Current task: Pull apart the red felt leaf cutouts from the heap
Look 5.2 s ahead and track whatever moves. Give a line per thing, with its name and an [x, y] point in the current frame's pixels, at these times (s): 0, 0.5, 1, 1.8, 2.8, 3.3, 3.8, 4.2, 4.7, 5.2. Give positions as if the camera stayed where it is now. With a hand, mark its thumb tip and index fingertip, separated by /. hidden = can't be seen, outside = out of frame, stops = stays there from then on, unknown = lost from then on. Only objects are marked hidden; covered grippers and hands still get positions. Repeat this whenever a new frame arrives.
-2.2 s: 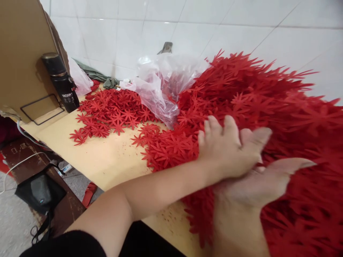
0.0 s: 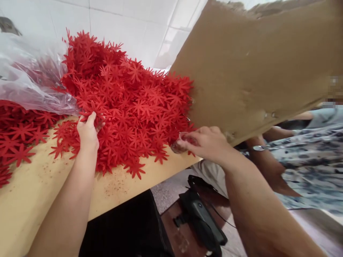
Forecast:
stack of red felt leaf cutouts: [95, 118] [96, 119] [99, 119] [123, 120] [116, 116] [108, 119] [112, 116] stops
left hand: [95, 112]/[93, 114] [96, 114]/[95, 116] [103, 114]/[98, 116] [116, 114]/[118, 124] [118, 116]/[115, 116] [105, 117]/[104, 118] [118, 118]/[116, 117] [121, 118]/[115, 115] [118, 118]/[114, 116] [118, 117]/[112, 116]

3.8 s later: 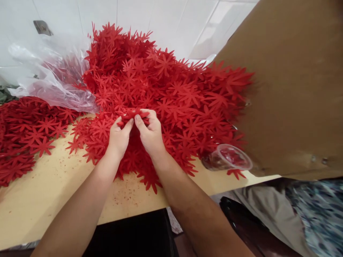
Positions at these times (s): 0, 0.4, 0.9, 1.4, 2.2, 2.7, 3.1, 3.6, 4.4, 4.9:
stack of red felt leaf cutouts: [129, 116] [129, 116] [129, 116] [128, 116] [129, 116] [132, 115] [131, 115] [135, 114] [135, 113] [122, 111]
left hand: [135, 119]/[134, 117] [140, 119]/[133, 115] [136, 119]/[132, 116] [135, 118]/[129, 116] [140, 118]/[136, 121] [137, 118]/[137, 117] [136, 117]/[135, 120] [142, 118]/[140, 119] [136, 116]/[133, 118] [124, 110]/[120, 115]
right hand: [135, 117]/[135, 114] [142, 110]/[141, 118] [137, 115]/[138, 115] [152, 106]/[155, 108] [139, 115]/[136, 110] [142, 113]/[138, 110] [139, 116]/[140, 115] [144, 110]/[145, 113] [145, 109]/[143, 115] [159, 102]/[155, 105]

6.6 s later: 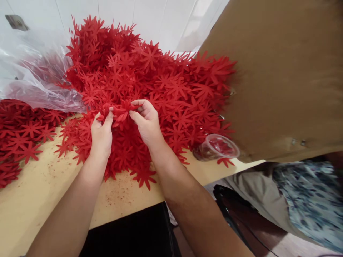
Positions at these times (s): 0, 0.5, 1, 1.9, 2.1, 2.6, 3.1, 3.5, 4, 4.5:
stack of red felt leaf cutouts: [116, 114] [119, 112] [120, 112] [124, 113] [121, 112] [122, 114] [121, 113] [119, 113] [122, 114] [115, 113]
left hand: [114, 110]/[113, 110] [127, 116]/[123, 112] [127, 115]/[124, 114] [132, 118]/[129, 114] [125, 115]/[123, 114] [125, 114]/[124, 112] [121, 113]/[121, 117] [117, 110]/[116, 117] [124, 114]/[121, 112] [116, 114]/[115, 109]
right hand: [129, 112]/[132, 106] [125, 111]/[130, 111] [130, 104]/[130, 112] [132, 104]/[132, 118] [140, 99]/[140, 110] [134, 105]/[128, 106] [136, 102]/[136, 112] [139, 99]/[142, 109] [135, 104]/[131, 114] [116, 116]/[117, 111]

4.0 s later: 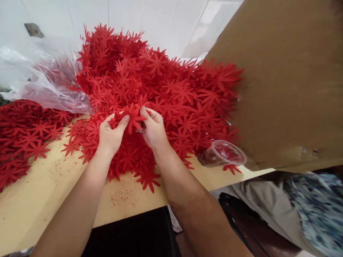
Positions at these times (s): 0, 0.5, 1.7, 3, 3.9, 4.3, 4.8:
stack of red felt leaf cutouts: [129, 116] [122, 115] [120, 116] [125, 114] [121, 116] [116, 115] [112, 114]
left hand: [132, 116]/[129, 115] [123, 116]/[122, 112] [127, 114]/[124, 118] [126, 114]/[125, 114] [128, 120]/[124, 114] [124, 115]/[120, 114] [116, 112]/[126, 113]
right hand: [142, 107]/[137, 117] [124, 118]/[124, 113] [141, 107]/[140, 114] [138, 109]/[138, 112] [141, 110]/[144, 108] [125, 120]/[125, 112] [145, 110]/[149, 109]

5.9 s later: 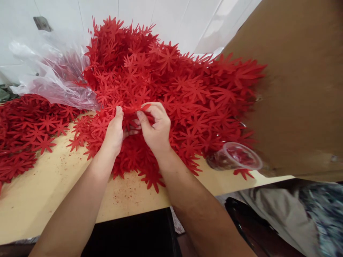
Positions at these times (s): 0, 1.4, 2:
stack of red felt leaf cutouts: [129, 112] [134, 108] [150, 106]
left hand: [119, 104]/[137, 111] [135, 113]/[132, 112] [141, 123]/[139, 118]
right hand: [140, 112]/[138, 113] [136, 110]/[136, 117] [155, 102]/[153, 109]

